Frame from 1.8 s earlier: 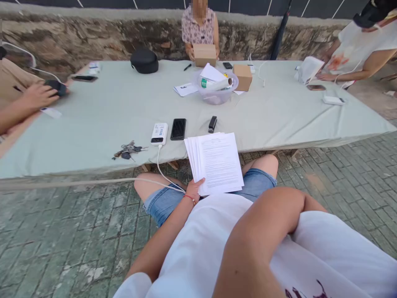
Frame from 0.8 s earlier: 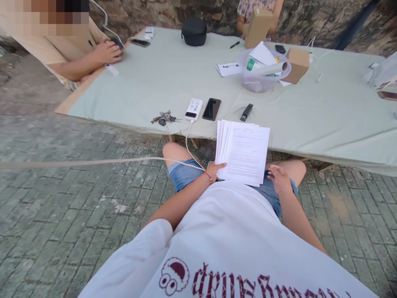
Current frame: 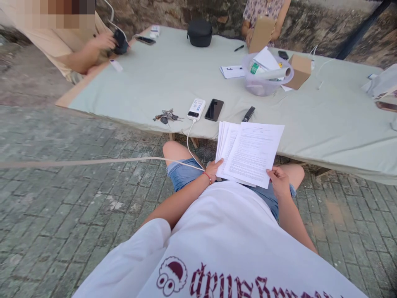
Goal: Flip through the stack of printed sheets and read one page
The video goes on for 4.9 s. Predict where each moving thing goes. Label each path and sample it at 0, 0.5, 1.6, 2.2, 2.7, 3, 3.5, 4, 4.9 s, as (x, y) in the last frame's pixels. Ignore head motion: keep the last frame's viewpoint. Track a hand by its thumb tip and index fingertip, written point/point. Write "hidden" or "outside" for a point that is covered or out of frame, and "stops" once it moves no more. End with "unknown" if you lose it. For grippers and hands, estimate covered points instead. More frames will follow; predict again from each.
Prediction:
stack of printed white sheets: (249, 154) (242, 155) (243, 153) (243, 136) (263, 114) (266, 112) (268, 116) (262, 119) (250, 151)
left hand: (225, 159)/(226, 160) (228, 164)/(226, 162) (228, 164)/(226, 162) (232, 138)/(228, 133) (243, 125)/(241, 117) (245, 124)/(242, 118) (243, 129)/(241, 127) unknown
right hand: (266, 169)/(268, 170) (258, 165)/(260, 165) (256, 160)/(259, 160) (252, 145)/(252, 142) (265, 126)/(269, 113) (265, 121)/(269, 111) (259, 126)/(261, 116) (266, 129)/(267, 124) (269, 151)/(266, 155)

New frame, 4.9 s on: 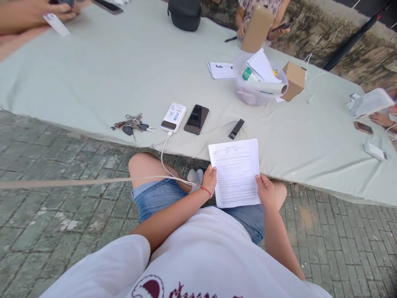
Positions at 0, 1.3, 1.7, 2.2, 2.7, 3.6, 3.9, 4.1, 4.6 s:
stack of printed white sheets: (236, 173) (236, 183) (234, 183) (234, 182) (231, 176) (237, 168) (237, 167) (235, 169) (231, 175)
left hand: (219, 165)/(221, 166) (221, 166)/(225, 169) (218, 166)/(221, 171) (217, 164)/(220, 170) (216, 164)/(215, 172) (216, 169)/(216, 173) (213, 168)/(214, 173) (213, 169)/(213, 175) (211, 176)/(210, 183)
right hand: (256, 176)/(252, 177) (228, 152)/(222, 146) (226, 152)/(220, 146) (242, 149)/(241, 153) (239, 144)/(236, 148) (251, 140)/(248, 143) (251, 136)/(249, 138) (247, 120)/(250, 119) (234, 125)/(233, 121)

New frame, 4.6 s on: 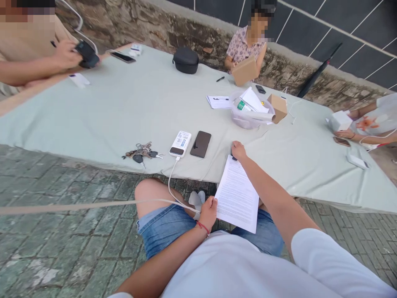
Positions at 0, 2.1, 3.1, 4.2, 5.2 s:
stack of printed white sheets: (237, 195) (244, 196) (246, 198) (243, 196) (242, 200)
left hand: (218, 197)/(218, 204) (222, 181)/(224, 185) (229, 181)/(229, 187) unknown
right hand: (234, 146)/(232, 142) (260, 190)/(256, 190) (264, 189)/(260, 193) (262, 192)/(260, 197) (268, 165)/(265, 164)

